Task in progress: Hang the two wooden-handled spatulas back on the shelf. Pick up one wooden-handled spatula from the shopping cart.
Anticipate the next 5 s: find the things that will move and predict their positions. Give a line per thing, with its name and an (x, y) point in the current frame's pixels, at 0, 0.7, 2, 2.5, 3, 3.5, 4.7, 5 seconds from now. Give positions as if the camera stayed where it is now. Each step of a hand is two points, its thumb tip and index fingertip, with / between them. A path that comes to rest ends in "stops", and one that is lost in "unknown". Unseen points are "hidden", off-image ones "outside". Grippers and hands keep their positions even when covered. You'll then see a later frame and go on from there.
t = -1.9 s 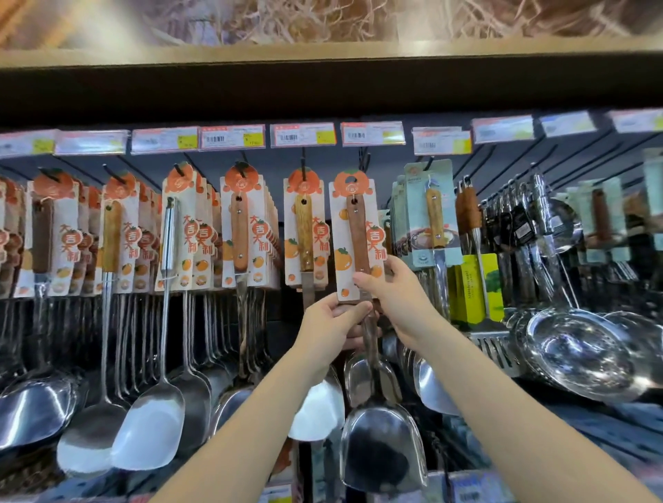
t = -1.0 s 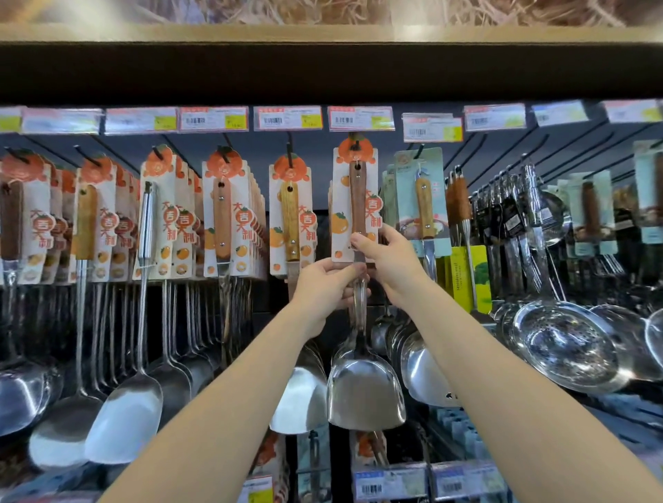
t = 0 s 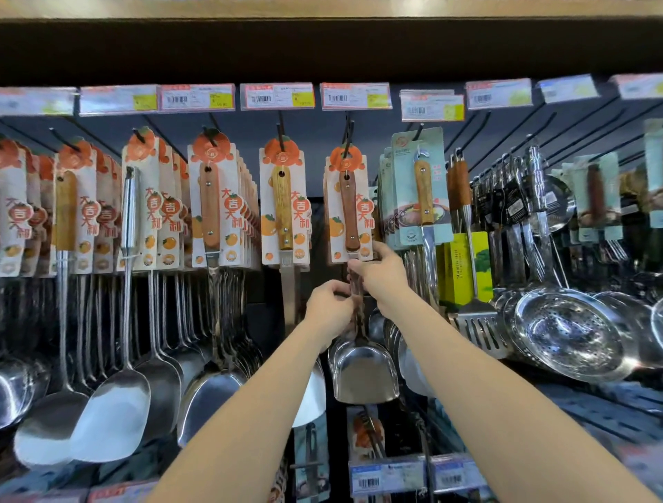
left hand: (357, 298)/(356, 295) (346, 300)/(347, 283) outside unknown
right hand: (350, 264)/(358, 245) (361, 288)/(364, 264) outside unknown

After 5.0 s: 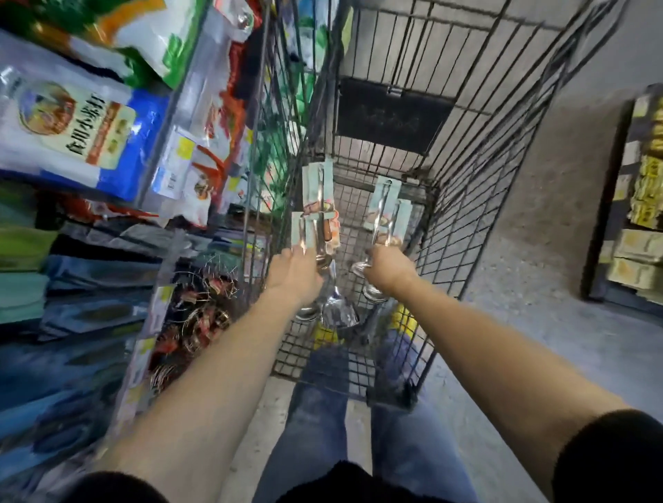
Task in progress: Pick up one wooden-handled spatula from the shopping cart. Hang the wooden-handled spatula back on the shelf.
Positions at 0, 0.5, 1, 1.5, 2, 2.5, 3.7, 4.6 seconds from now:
wooden-handled steel spatula: (333, 268) (333, 268) (333, 258) (353, 259) (372, 231) (411, 179) hidden hidden
left hand: (315, 273)/(308, 258) (330, 282)/(326, 285) (337, 271)/(335, 271) (355, 281)/(354, 276) (372, 265)/(371, 255) (403, 244)/(401, 230) unknown
right hand: (364, 266)/(365, 253) (352, 261)/(348, 253) (341, 270)/(337, 259) (351, 258)/(359, 260) (369, 236)/(374, 226) (405, 192)/(415, 171) unknown

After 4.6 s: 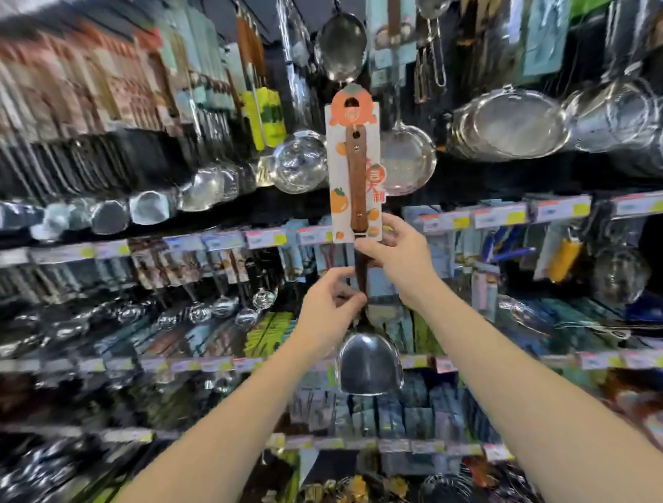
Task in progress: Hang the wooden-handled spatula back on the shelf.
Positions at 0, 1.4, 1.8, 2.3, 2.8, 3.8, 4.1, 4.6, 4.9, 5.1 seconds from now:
wooden-handled steel spatula: (360, 244) (172, 198) (152, 188) (135, 171) (132, 143) (156, 137) (167, 136) (165, 131) stops
left hand: (365, 294)/(360, 272) (186, 226)/(183, 212) (169, 217)/(165, 202) (149, 198)/(146, 180) (147, 166)/(144, 150) (166, 154)/(166, 139) (180, 164)/(179, 144) (168, 162)/(170, 144) (167, 165)/(173, 150) (165, 165)/(171, 150)
right hand: (357, 246)/(362, 222) (171, 191)/(173, 173) (155, 183)/(155, 167) (142, 163)/(144, 148) (140, 128)/(136, 113) (160, 121)/(157, 111) (171, 124)/(169, 116) (183, 154)/(194, 140) (184, 147)/(187, 134) (184, 155)/(184, 137)

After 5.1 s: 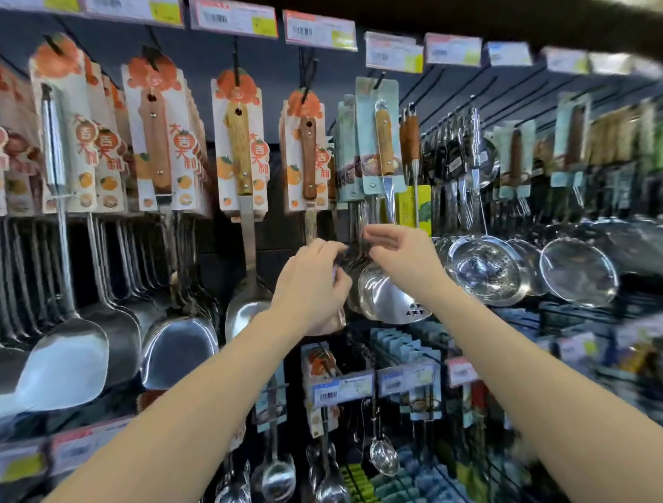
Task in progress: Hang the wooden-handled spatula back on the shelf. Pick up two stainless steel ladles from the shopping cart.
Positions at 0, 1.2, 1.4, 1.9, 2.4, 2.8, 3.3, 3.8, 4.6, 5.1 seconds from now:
left hand: (342, 266)/(344, 244) outside outside outside outside outside outside outside outside outside
right hand: (379, 254)/(367, 228) outside outside outside outside outside outside outside outside outside

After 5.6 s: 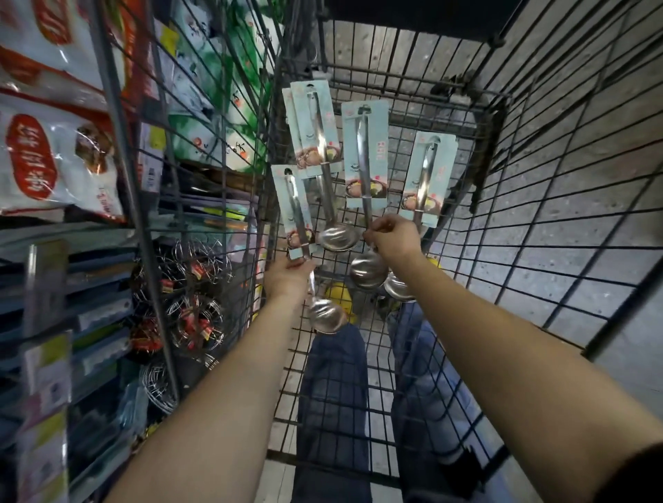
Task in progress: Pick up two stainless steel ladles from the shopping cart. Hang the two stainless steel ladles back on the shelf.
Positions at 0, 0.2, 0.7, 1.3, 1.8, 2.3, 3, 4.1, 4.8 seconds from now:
steel ladle on teal card: (306, 249) (300, 247) (317, 186) hidden hidden hidden hidden hidden hidden
steel ladle on teal card: (367, 197) (381, 188) (435, 116) hidden hidden hidden hidden hidden hidden
left hand: (317, 260)/(310, 261) (314, 265)/(311, 265) (330, 220)/(327, 211) unknown
right hand: (365, 237)/(370, 231) (371, 231)/(369, 219) (408, 199)/(423, 159) unknown

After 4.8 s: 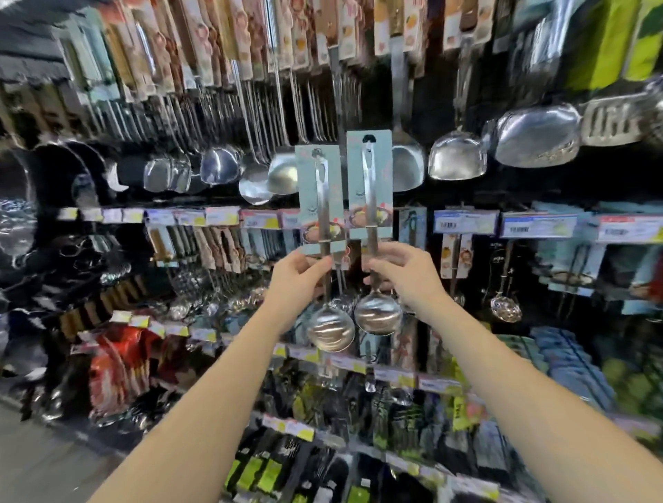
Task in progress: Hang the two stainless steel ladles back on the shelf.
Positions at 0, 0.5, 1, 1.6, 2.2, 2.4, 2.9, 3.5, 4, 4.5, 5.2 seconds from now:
steel ladle on teal card: (325, 247) (321, 254) (339, 280) (352, 311) (371, 324) (378, 321) (389, 304) (397, 295) (398, 302) (401, 287) (406, 275)
steel ladle on teal card: (373, 232) (382, 260) (393, 312) (396, 305) (408, 283) (415, 274) (409, 218) (396, 209) stops
left hand: (336, 254)/(326, 263) (326, 263)/(326, 260) (344, 288)/(345, 282) (353, 322)/(355, 316) (371, 330)/(376, 327) (378, 328)/(383, 324) (387, 311)/(389, 311) (396, 303)/(402, 298) (399, 308)/(403, 302) (399, 294)/(396, 290) (404, 293)/(391, 276)
right hand: (367, 261)/(369, 249) (379, 285)/(380, 279) (396, 330)/(394, 326) (398, 322)/(396, 317) (403, 305)/(402, 300) (406, 300)/(407, 296) (409, 299)/(412, 300) (406, 295)/(401, 277) (402, 288)/(402, 275) (401, 273)/(404, 270) (408, 274)/(423, 266)

